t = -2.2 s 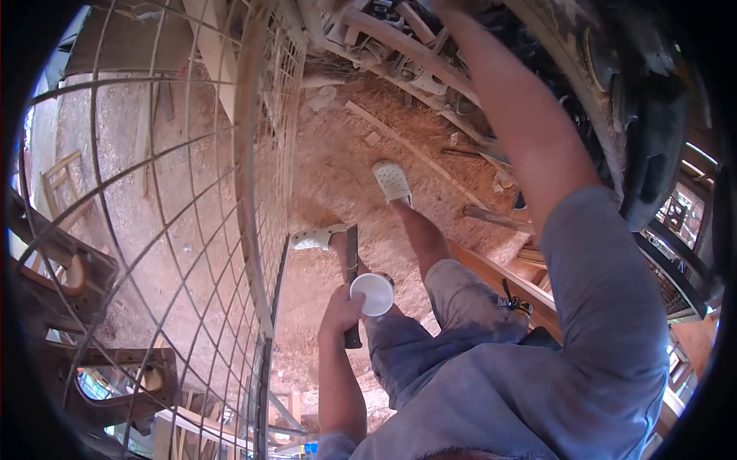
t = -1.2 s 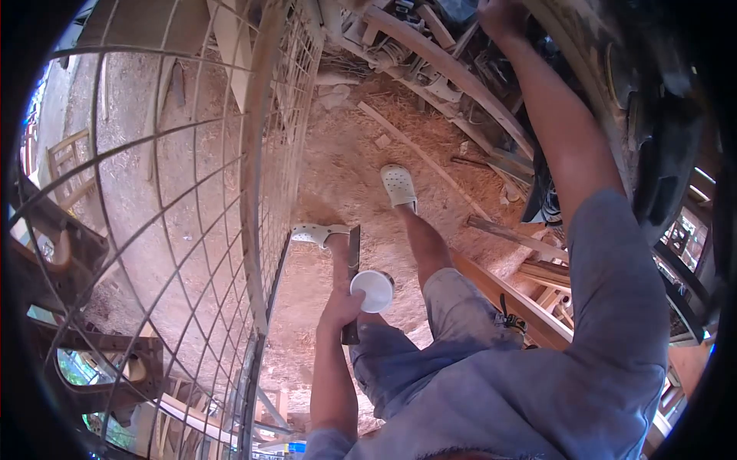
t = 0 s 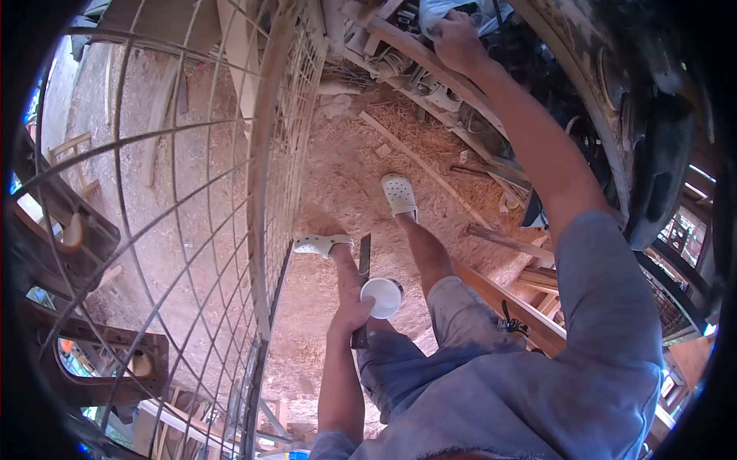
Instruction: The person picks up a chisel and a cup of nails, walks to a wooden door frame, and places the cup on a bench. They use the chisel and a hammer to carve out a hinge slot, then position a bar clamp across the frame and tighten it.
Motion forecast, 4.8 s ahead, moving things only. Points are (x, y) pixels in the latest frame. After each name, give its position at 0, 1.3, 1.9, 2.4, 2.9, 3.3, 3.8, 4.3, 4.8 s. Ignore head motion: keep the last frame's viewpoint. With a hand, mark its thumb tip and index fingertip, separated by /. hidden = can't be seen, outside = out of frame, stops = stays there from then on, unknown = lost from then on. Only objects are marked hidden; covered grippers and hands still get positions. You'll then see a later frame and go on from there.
white plastic cup: (381, 298) (389, 213) (409, 209) (385, 198) (394, 192) (390, 186) (398, 161) (420, 166) (411, 297)
wooden-handled chisel: (362, 291) (369, 227) (388, 223) (367, 216) (375, 211) (372, 210) (373, 182) (385, 186) (364, 308)
handful of dark nails: hidden hidden hidden hidden hidden hidden (406, 144) (441, 189) (409, 297)
left hand: (368, 299)/(366, 285) (374, 223)/(375, 232) (390, 214)/(392, 228) (368, 204)/(373, 222) (374, 198)/(381, 217) (372, 195)/(377, 211) (380, 170)/(378, 177) (401, 179)/(395, 179) (383, 311)/(370, 294)
right hand: (437, 26)/(438, 16) outside outside outside outside outside (401, 114)/(399, 130) (446, 166)/(427, 180) (468, 382)/(461, 353)

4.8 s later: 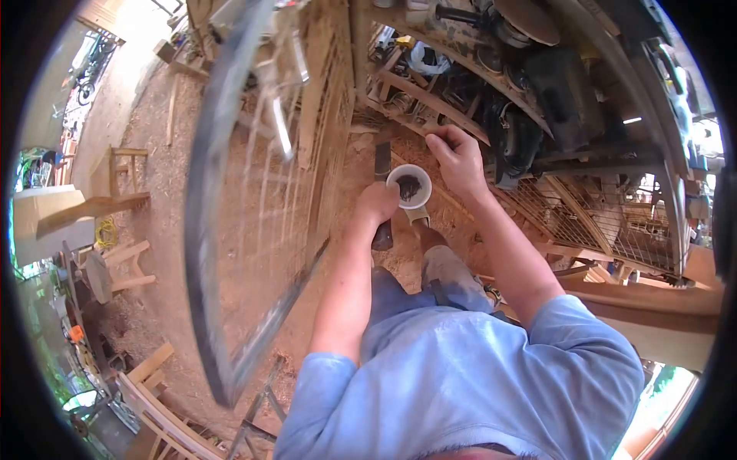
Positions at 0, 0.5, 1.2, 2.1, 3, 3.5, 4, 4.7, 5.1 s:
white plastic cup: (409, 186) (392, 300) (412, 355) (479, 371) (544, 418) (547, 441) (537, 452) outside outside
wooden-handled chisel: (382, 197) (375, 283) (398, 345) (478, 360) (548, 411) (553, 435) (545, 448) outside outside
wire mesh gate: (274, 172) (298, 136) (463, 161) hidden hidden hidden hidden hidden hidden
handful of dark nails: (408, 186) (410, 269) (408, 358) (476, 372) (542, 419) (546, 441) outside outside outside
left hand: (392, 186)/(386, 195) (376, 308)/(372, 313) (410, 351)/(395, 345) (485, 368)/(478, 363) (549, 417)/(546, 414) (550, 441)/(548, 438) (539, 453)/(540, 450) outside outside
right hand: (422, 146)/(419, 144) (220, 407)/(223, 388) (552, 337)/(560, 326) (367, 420)/(361, 416) outside outside outside outside outside

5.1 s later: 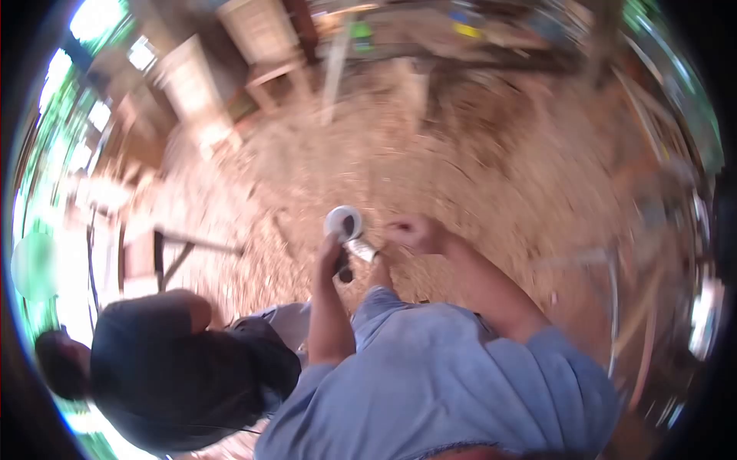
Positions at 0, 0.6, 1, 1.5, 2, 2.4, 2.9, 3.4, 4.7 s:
white plastic cup: (343, 223) (279, 177) (226, 174) (195, 173) (155, 169) (122, 184) (104, 216) (92, 265) (96, 288)
wooden-handled chisel: (342, 259) (276, 196) (234, 178) (196, 170) (153, 170) (119, 184) (103, 217) (86, 258) (92, 273)
handful of dark nails: (348, 224) (276, 172) (223, 166) (188, 166) (150, 163) (117, 179) (100, 214) (84, 260) (93, 285)
left hand: (335, 230)/(343, 245) (266, 179)/(277, 188) (220, 173)/(229, 176) (186, 171)/(194, 172) (147, 168)/(153, 168) (115, 184)/(120, 183) (100, 218)/(104, 216) (84, 261)/(87, 258) (91, 268)/(93, 269)
right hand: (394, 231)/(389, 226) (433, 147)/(433, 154) (300, 79)/(308, 81) (247, 84)/(253, 90) (196, 99)/(199, 100) (118, 172)/(123, 174) (100, 215)/(104, 218) (88, 265)/(91, 267) (89, 283)/(92, 283)

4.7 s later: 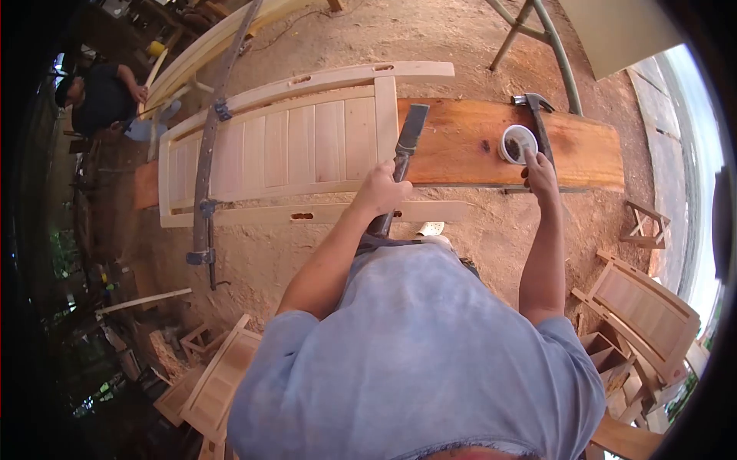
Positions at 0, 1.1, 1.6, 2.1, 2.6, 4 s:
wooden-handled chisel: (400, 167) (240, 102) (358, 49) (342, 63) (336, 63) (327, 93)
claw hammer: (540, 130) (490, 221) (418, 238) (423, 177) (402, 155) (413, 225)
left hand: (405, 184)/(395, 182) (254, 93)/(255, 89) (383, 39)/(367, 37) (369, 59)/(359, 62) (358, 62)/(350, 70) (359, 103)/(345, 107)
right hand: (530, 151)/(527, 156) (509, 203)/(516, 195) (425, 224)/(438, 218) (446, 149)/(450, 146) (399, 123)/(398, 130) (428, 190)/(422, 198)

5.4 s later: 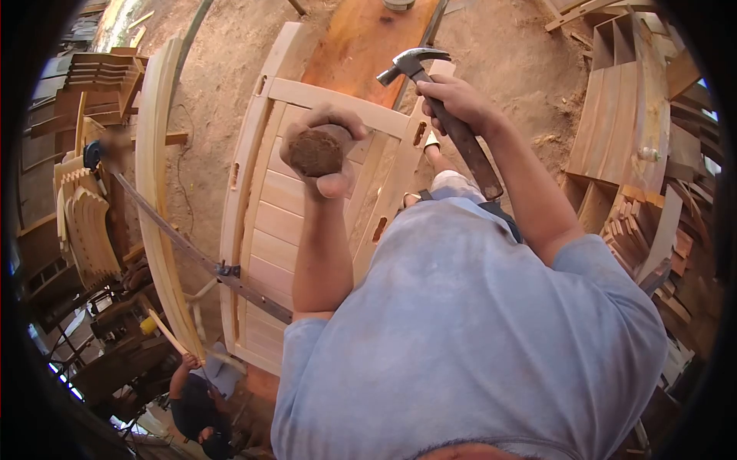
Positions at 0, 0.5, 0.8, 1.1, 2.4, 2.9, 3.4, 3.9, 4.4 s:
wooden-handled chisel: (325, 145) (326, 150) (329, 140) (326, 140) (217, 143) (234, 100) (234, 106) (231, 113) (296, 100)
claw hammer: (449, 118) (444, 101) (439, 122) (431, 136) (414, 127) (405, 112) (344, 104) (350, 109) (435, 105)
left hand: (330, 196)/(337, 122) (334, 202)/(329, 116) (327, 189)/(311, 96) (336, 187)/(350, 118) (160, 197)/(207, 129) (186, 128)/(245, 84) (183, 141)/(253, 101) (186, 149)/(252, 102) (240, 127)/(321, 93)
right hand: (419, 86)/(419, 96) (418, 74)/(417, 83) (408, 99)/(409, 107) (399, 104)/(401, 112) (389, 104)/(398, 116) (384, 93)/(390, 100) (328, 84)/(335, 87) (331, 97)/(337, 102) (405, 81)/(404, 90)

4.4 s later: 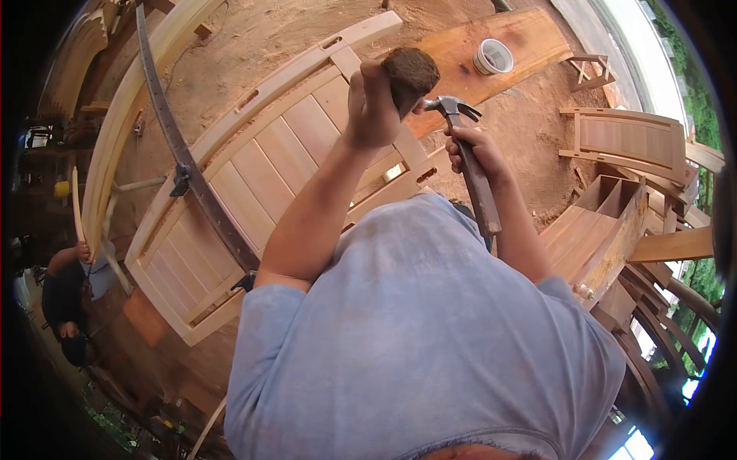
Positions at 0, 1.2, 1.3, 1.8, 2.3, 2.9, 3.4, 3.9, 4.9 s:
wooden-handled chisel: (407, 87) (311, 105) (214, 119) (152, 328) (197, 373) (200, 357) (247, 361) (313, 332) (282, 345)
claw hammer: (470, 163) (455, 143) (449, 131) (433, 140) (421, 127) stops
left hand: (357, 68)/(416, 95) (245, 86)/(337, 112) (151, 119)/(254, 118) (120, 389)/(112, 361) (161, 407)/(167, 374) (155, 362)/(183, 343) (212, 352)/(242, 352) (292, 324)/(315, 328) (254, 344)/(272, 338)
right hand: (454, 128)/(447, 135) (424, 107)/(427, 115) (419, 109)/(429, 105) (365, 79)/(346, 68) (351, 143)/(360, 101) (320, 154)/(318, 112) (326, 102)/(342, 65) (255, 148)/(272, 109) (255, 153)/(269, 116)

